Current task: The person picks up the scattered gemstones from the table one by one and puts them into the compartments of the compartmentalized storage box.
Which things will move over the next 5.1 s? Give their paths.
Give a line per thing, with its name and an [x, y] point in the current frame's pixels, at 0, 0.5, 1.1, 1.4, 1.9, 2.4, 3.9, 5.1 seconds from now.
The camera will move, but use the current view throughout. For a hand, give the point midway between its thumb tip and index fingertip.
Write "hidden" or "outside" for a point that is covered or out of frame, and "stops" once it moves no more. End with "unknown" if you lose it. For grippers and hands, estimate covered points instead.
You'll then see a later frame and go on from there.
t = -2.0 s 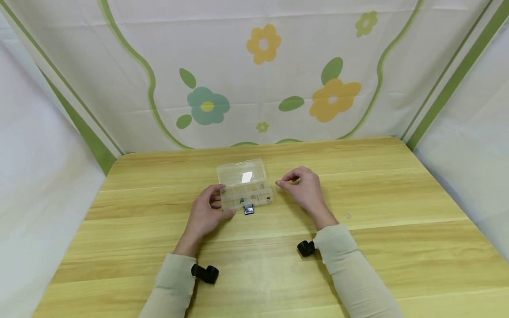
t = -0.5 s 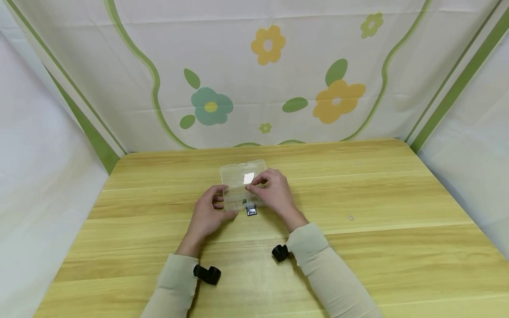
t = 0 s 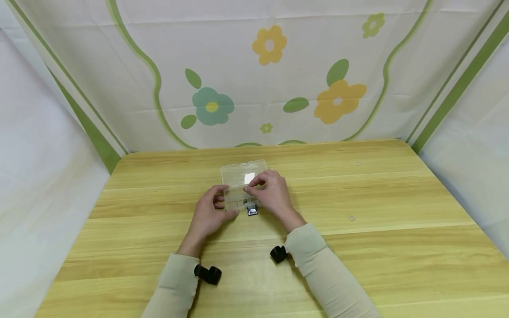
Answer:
right hand: [246, 190] [245, 190] [245, 190] [244, 189] [244, 188] [245, 189] [268, 186] [302, 190]

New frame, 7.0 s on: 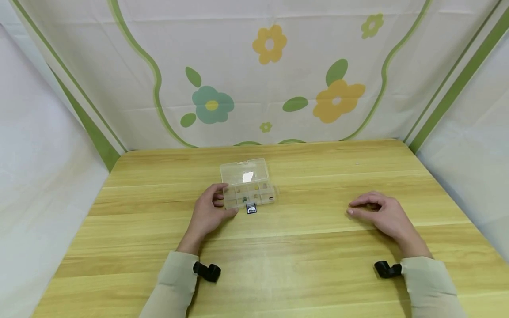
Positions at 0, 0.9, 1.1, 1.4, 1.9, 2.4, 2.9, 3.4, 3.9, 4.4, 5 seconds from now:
small clear gemstone: [351, 216] [348, 216] [348, 215] [347, 214] [346, 210] [345, 209] [334, 203] [314, 196] [295, 193] [282, 191] [253, 193]
right hand: [352, 209] [352, 213] [352, 212] [352, 211] [351, 208] [349, 206] [339, 200] [318, 195] [298, 192] [284, 189] [254, 192]

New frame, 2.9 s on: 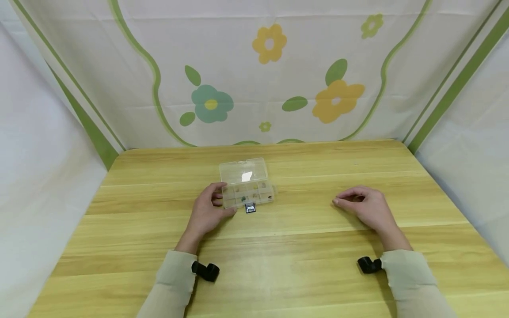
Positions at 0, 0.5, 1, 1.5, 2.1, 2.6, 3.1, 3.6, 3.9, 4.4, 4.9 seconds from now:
small clear gemstone: [333, 203] [313, 196] [294, 193] [281, 190] [252, 193] [238, 197] [230, 201] stops
right hand: [338, 200] [317, 194] [297, 192] [283, 189] [253, 191] [238, 195] [231, 200] [231, 201] [232, 200] [235, 198] [262, 183]

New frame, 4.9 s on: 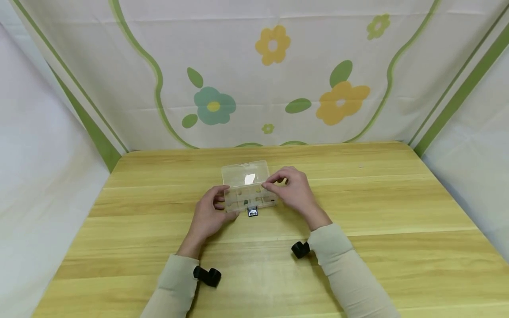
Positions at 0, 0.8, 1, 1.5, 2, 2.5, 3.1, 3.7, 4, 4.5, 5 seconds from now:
small pale gemstone: [360, 164] [360, 164] [360, 164] hidden hidden hidden hidden [356, 166] [357, 165] [357, 164] [349, 162]
right hand: [264, 186] [305, 173] [318, 171] [339, 169] [350, 170] [361, 169] [365, 166] [363, 165] [363, 165] [364, 164] [355, 162]

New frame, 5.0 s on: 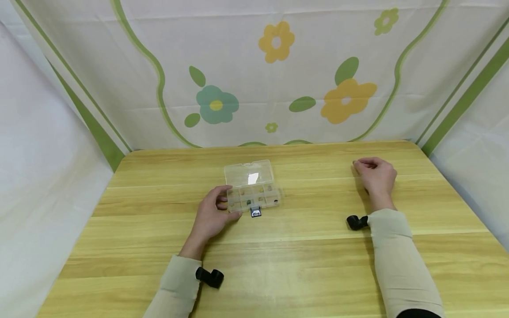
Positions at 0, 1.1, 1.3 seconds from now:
small pale gemstone: [354, 162] [324, 165] hidden
right hand: [360, 161] [328, 164] unknown

